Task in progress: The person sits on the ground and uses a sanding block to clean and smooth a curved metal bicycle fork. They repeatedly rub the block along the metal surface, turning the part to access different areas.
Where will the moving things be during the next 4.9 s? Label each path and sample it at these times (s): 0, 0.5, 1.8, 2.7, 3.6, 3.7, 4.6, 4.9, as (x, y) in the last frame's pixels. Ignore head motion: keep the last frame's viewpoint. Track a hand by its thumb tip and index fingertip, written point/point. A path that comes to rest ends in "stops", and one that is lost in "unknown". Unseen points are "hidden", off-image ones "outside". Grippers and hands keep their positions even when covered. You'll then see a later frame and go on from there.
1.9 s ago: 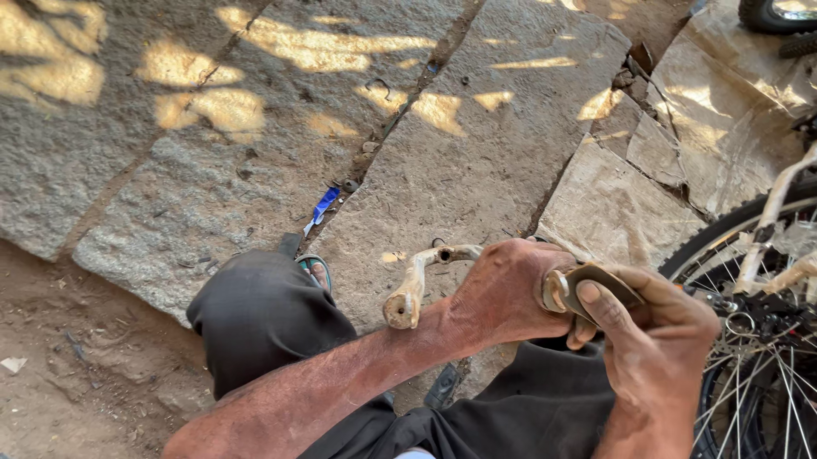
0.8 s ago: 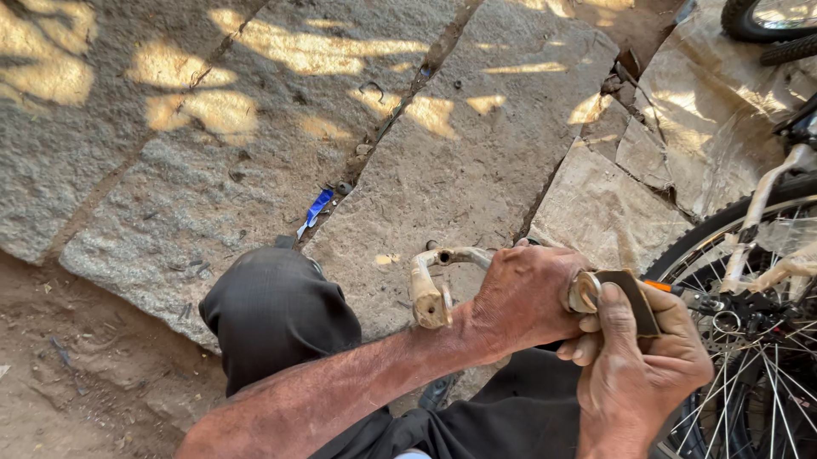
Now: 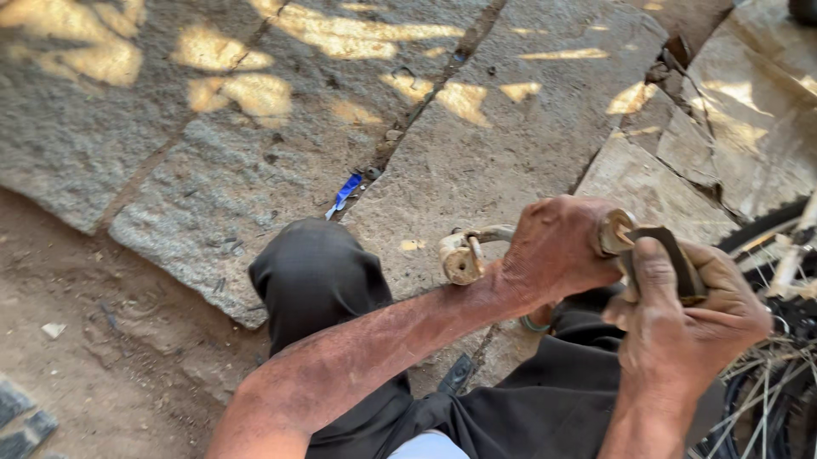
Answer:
folded dark sandpaper piece: (669, 263) (707, 237) (657, 271) (663, 261) (718, 253) (712, 260) (674, 261) (666, 237)
left hand: (636, 252)/(613, 240) (647, 258)/(609, 262) (635, 270)/(626, 253) (629, 267)/(622, 263) (629, 246)/(614, 250) (625, 243)/(611, 250) (618, 233)/(596, 238) (635, 228)/(637, 198)
right hand: (653, 244)/(654, 250) (709, 238)/(741, 209) (667, 256)/(661, 239) (669, 254)/(665, 231) (700, 263)/(718, 240) (692, 260)/(720, 242) (654, 267)/(684, 267) (658, 256)/(676, 238)

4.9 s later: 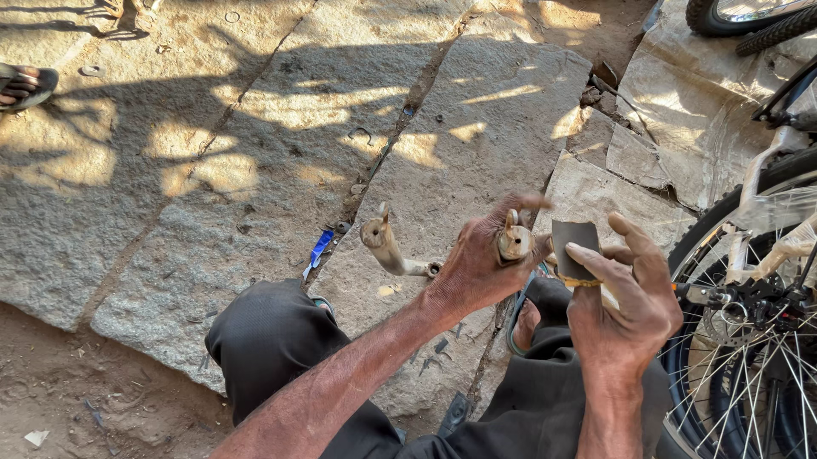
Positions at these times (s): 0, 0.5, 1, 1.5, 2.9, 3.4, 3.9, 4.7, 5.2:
curved metal bicycle fork: (426, 269) (419, 273) (417, 274) (416, 270) (443, 274) (439, 277) (449, 277) stops
folded dark sandpaper piece: (576, 250) (573, 229) (571, 227) (571, 235) (567, 241) (569, 242) (558, 223) (603, 231) (576, 242)
left hand: (549, 247)/(545, 222) (543, 241)/(541, 235) (539, 235)/(535, 229) (541, 241)/(540, 235) (552, 259)/(554, 242) (556, 266)/(553, 242) (570, 273)/(555, 256) (559, 275)/(566, 261) (577, 295)/(573, 271)
right hand: (577, 267)/(580, 249) (608, 263)/(624, 272) (567, 276)/(610, 238) (574, 264)/(610, 220) (582, 273)/(579, 251) (573, 259)/(570, 243) (558, 244)/(557, 249) (610, 240)/(608, 211) (578, 255)/(605, 221)

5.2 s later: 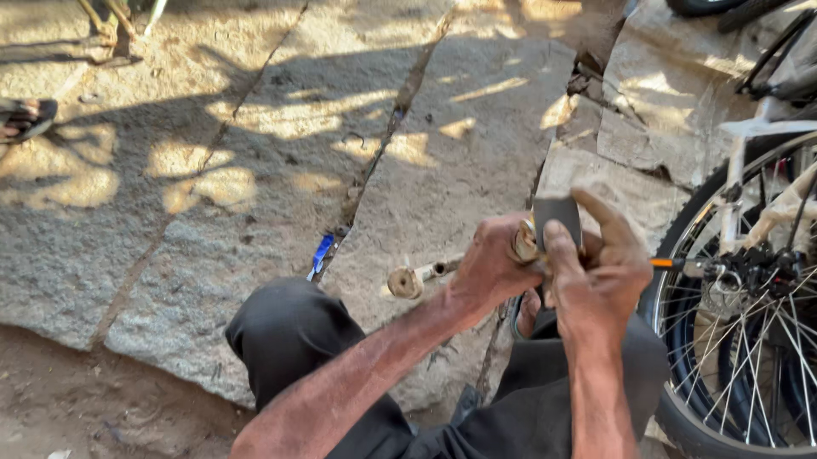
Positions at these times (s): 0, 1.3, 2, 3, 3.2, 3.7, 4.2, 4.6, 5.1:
curved metal bicycle fork: (444, 268) (447, 267) (438, 269) (414, 253) stops
folded dark sandpaper piece: (557, 221) (576, 246) (571, 245) (589, 225) (565, 226) (537, 231) (572, 217) (533, 238) (515, 212)
left hand: (563, 271)/(558, 249) (564, 269)/(564, 254) (557, 258)/(562, 242) (536, 242)/(514, 232) (528, 238)/(502, 236) (522, 228)/(506, 225) (521, 221)/(510, 222) (529, 224)/(516, 217) (533, 232)/(520, 213)
right hand: (560, 232)/(582, 198) (565, 234)/(592, 205) (571, 238)/(589, 217) (571, 219)/(581, 215) (540, 228)/(554, 219) (527, 234)/(532, 216) (584, 222)/(575, 204) (529, 228)/(524, 215) (535, 229)/(510, 224)

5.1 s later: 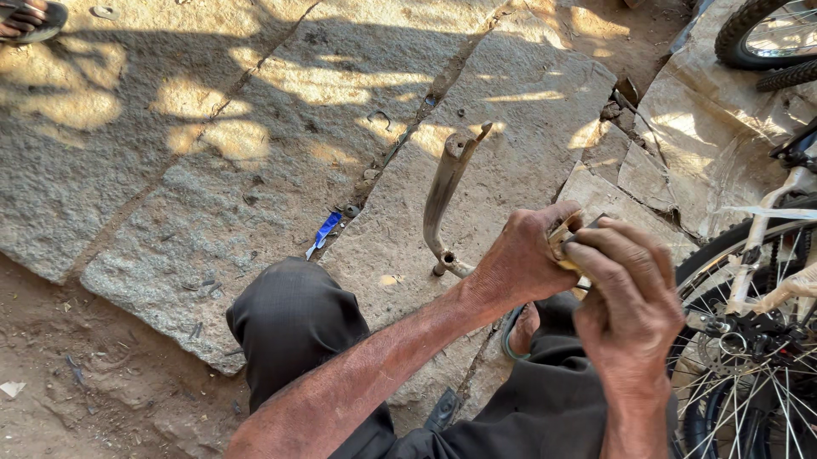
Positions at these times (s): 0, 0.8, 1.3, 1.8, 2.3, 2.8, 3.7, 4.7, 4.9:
folded dark sandpaper piece: (577, 242) (579, 239) (589, 233) (585, 238) (594, 236) (600, 256) (574, 263) (593, 252) (596, 251)
left hand: (588, 266)/(578, 242) (588, 260)/(581, 244) (582, 263)/(581, 242) (588, 269)/(583, 245) (581, 266)/(578, 252) (587, 274)/(588, 254) (585, 283)/(583, 261) stops
right hand: (595, 264)/(571, 254) (584, 257)/(567, 247) (589, 257)/(569, 252) (583, 267)/(570, 262) (596, 254)/(580, 254) (595, 253)/(578, 250) (603, 270)/(577, 266) stops

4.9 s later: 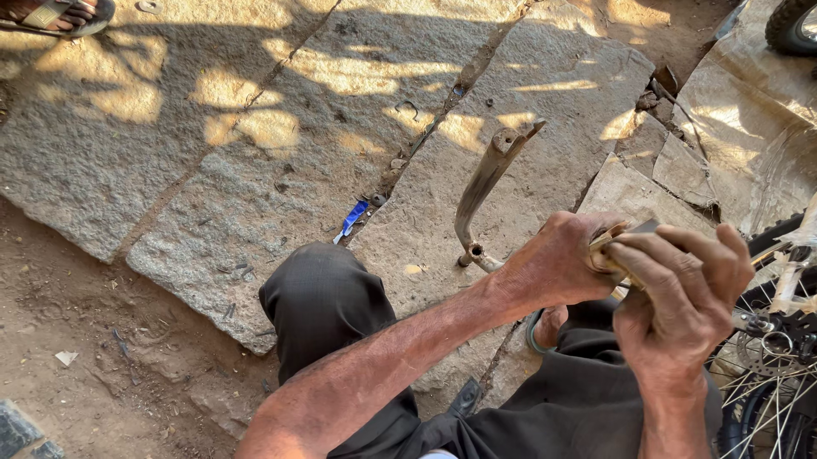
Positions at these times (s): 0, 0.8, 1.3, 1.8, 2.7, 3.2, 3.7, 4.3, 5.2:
curved metal bicycle fork: (479, 254) (479, 254) (480, 254) (478, 253) (476, 252) (481, 254) (529, 225) (518, 225) (534, 222)
folded dark sandpaper piece: (628, 242) (606, 257) (636, 257) (631, 250) (624, 250) (617, 266) (694, 263) (718, 286) (669, 244)
left hand: (620, 272)/(618, 252) (616, 267)/(609, 246) (613, 265)/(612, 249) (615, 274)/(602, 254) (599, 272)/(598, 258) (596, 261)/(589, 253) (574, 319)/(570, 296) (568, 341)/(566, 320) (563, 333)/(571, 318)
right hand: (625, 262)/(608, 260) (618, 270)/(596, 262) (637, 249)/(617, 241) (619, 259)/(600, 247) (609, 257)/(595, 251) (642, 251)/(618, 239) (689, 261)/(692, 246) (674, 288)/(674, 278) (654, 258)/(652, 236)

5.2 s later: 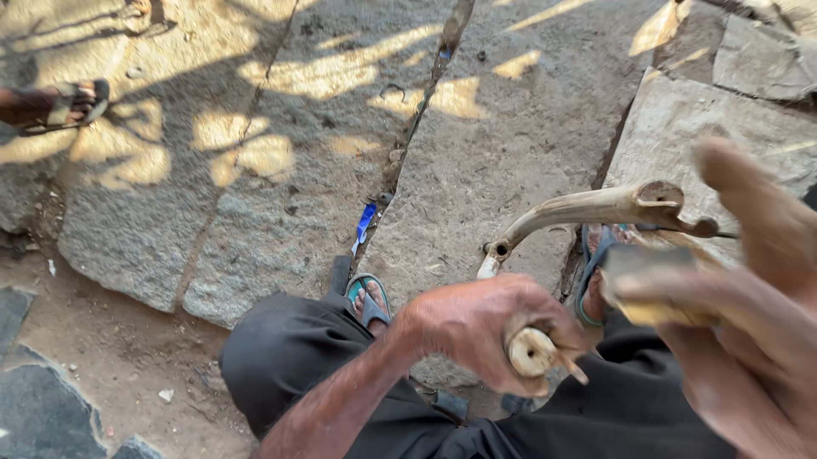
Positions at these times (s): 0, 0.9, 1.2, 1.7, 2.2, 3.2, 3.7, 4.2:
curved metal bicycle fork: (500, 250) (507, 272) (450, 239) (483, 213) (456, 276) (447, 299) stops
folded dark sandpaper piece: (654, 283) (587, 318) (534, 377) (635, 301) (597, 318) (546, 305) (537, 313) (523, 326)
left hand: (539, 389)/(551, 366) (495, 284)/(461, 268) (460, 248)/(556, 231) (456, 208)/(550, 274) (485, 205)/(546, 270) (510, 224)/(558, 275) (518, 213)/(556, 274) (515, 215)/(553, 271)
right hand: (637, 301)/(627, 276) (577, 318)/(572, 310) (530, 389)/(514, 398) (655, 313)/(659, 304) (613, 325)/(604, 313) (565, 315)/(537, 304) (556, 319)/(539, 318) (548, 311)/(530, 306)

